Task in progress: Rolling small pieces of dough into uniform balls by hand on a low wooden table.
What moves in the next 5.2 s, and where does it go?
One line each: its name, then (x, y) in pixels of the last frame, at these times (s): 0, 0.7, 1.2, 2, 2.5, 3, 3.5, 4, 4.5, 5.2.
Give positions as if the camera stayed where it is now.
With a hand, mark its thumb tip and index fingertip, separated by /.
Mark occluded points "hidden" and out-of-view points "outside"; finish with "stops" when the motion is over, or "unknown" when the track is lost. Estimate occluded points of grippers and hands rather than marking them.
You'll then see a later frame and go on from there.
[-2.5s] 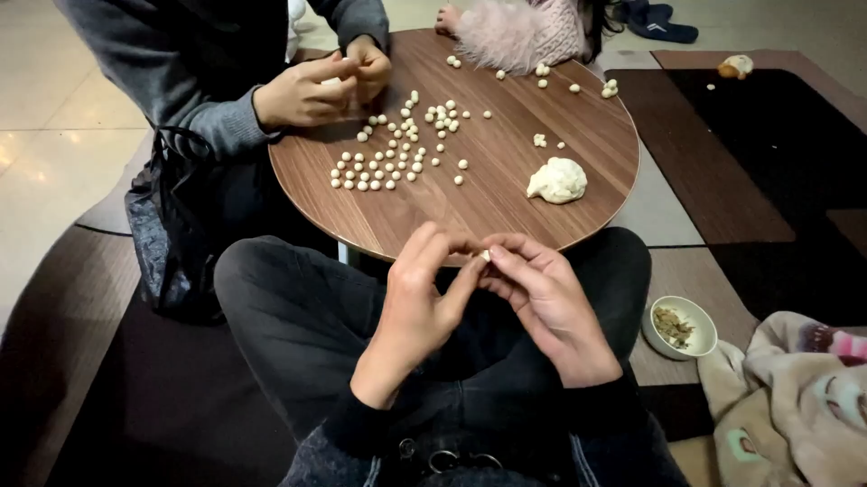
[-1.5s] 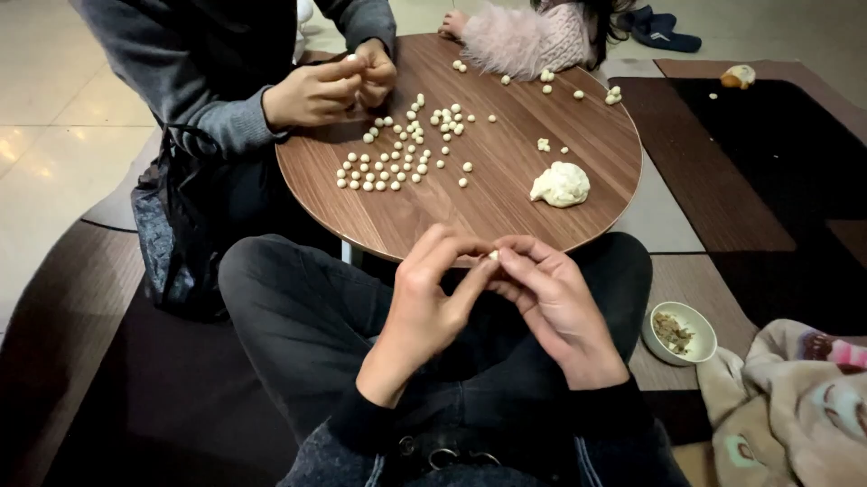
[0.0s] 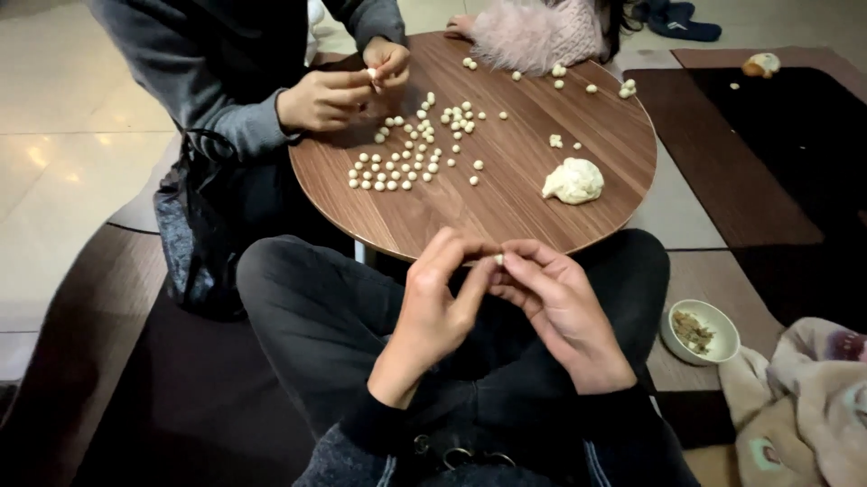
small dough ball: (499, 258) (498, 244) (497, 244) hidden hidden hidden hidden (425, 192) stops
left hand: (496, 263)/(499, 254) (484, 254)/(483, 242) (483, 260)/(488, 237) (482, 241)/(484, 238) (426, 186)/(424, 182) (427, 194)/(425, 191) (427, 185)/(434, 179) (558, 202)/(564, 187) (551, 198)/(552, 195) (485, 227)/(486, 205)
right hand: (510, 259)/(499, 250) (520, 251)/(506, 239) (517, 248)/(504, 234) (516, 240)/(495, 233) (528, 248)/(507, 247) (544, 233)/(526, 230) (632, 176)/(630, 168) (569, 209)/(565, 178) (557, 205)/(555, 187) (561, 221)/(572, 179)

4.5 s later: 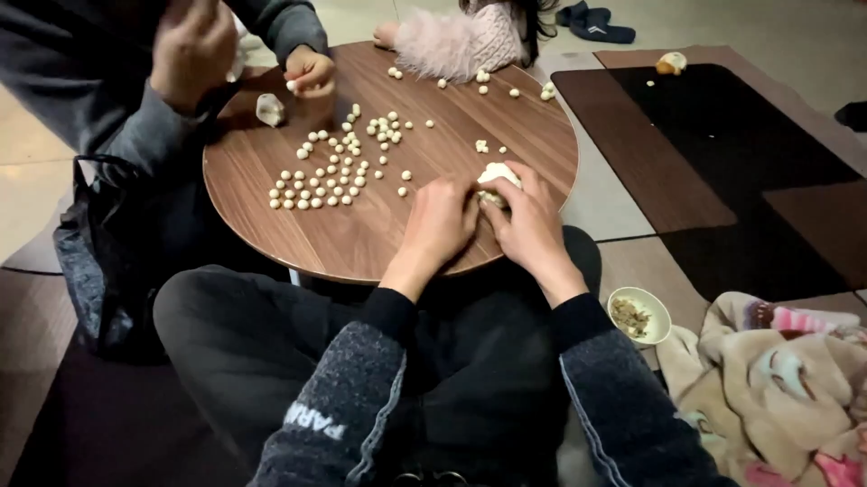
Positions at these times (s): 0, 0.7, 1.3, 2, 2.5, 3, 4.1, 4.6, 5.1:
small dough ball: hidden (416, 232) (404, 292) (410, 293) (414, 294) (413, 297) (416, 280) (426, 286) (424, 292)
left hand: (476, 200)/(477, 197) (408, 235)/(408, 213) (399, 307)/(406, 288) (397, 303)/(402, 295) (404, 303)/(409, 287) (401, 299)/(408, 292) (405, 301)/(407, 285) (412, 299)/(411, 286) (411, 308)/(406, 297)
right hand: (483, 206)/(480, 189) (482, 223)/(488, 181) (418, 294)/(406, 290) (422, 295)/(413, 286) (418, 300)/(417, 282) (425, 292)/(417, 289) (434, 280)/(419, 277) (442, 284)/(424, 279) (436, 287)/(427, 267)

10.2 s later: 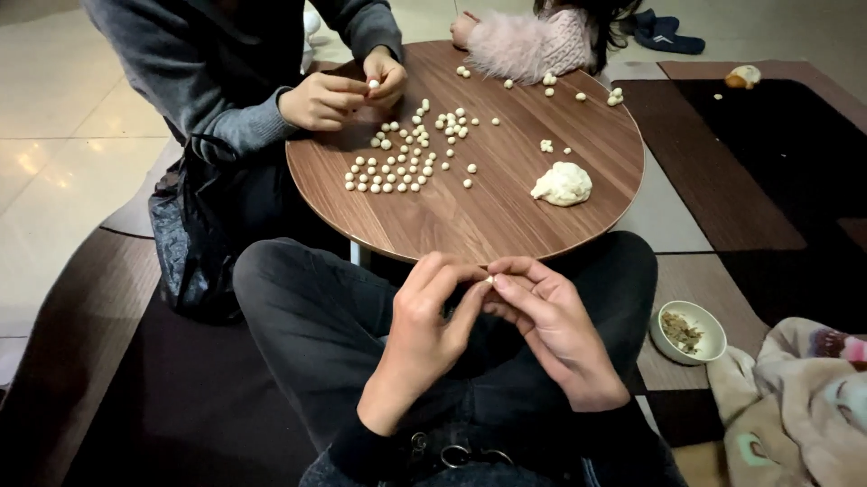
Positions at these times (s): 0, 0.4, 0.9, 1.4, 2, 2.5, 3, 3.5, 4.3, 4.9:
small dough ball: (490, 279) (490, 280) (491, 283) (492, 283) (491, 281) (489, 284) (484, 274) hidden hidden (433, 185)
left hand: (487, 284)/(488, 275) (486, 285)/(487, 276) (486, 287)/(490, 280) (485, 284)/(490, 279) (489, 285)/(491, 273) (484, 284)/(489, 280) (485, 286)/(489, 269) (445, 208)/(442, 199) (477, 194)/(488, 180) (541, 201)/(534, 196)
right hand: (500, 282)/(490, 268) (498, 282)/(490, 269) (505, 277)/(487, 276) (499, 282)/(485, 275) (501, 280)/(491, 269) (497, 285)/(485, 273) (495, 277)/(477, 263) (504, 233)/(490, 226) (579, 195)/(584, 176) (548, 203)/(544, 190)

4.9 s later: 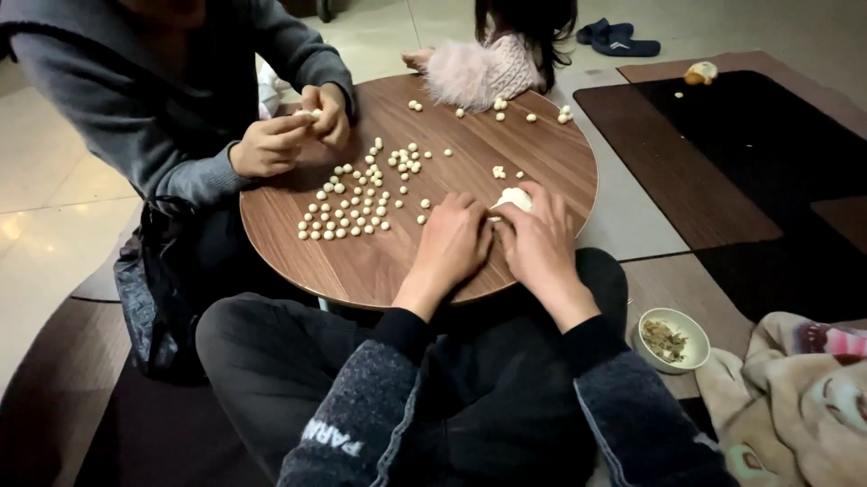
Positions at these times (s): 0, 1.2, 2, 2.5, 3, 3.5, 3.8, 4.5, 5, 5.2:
left hand: (488, 228)/(481, 224) (422, 361)/(429, 352) (428, 368)/(435, 359) (430, 365)/(433, 354) (427, 366)/(434, 356) (426, 365)/(430, 365) (426, 366)/(431, 364) stops
right hand: (498, 228)/(493, 215) (448, 358)/(439, 346) (447, 363)/(442, 349) (448, 352)/(442, 343) stops

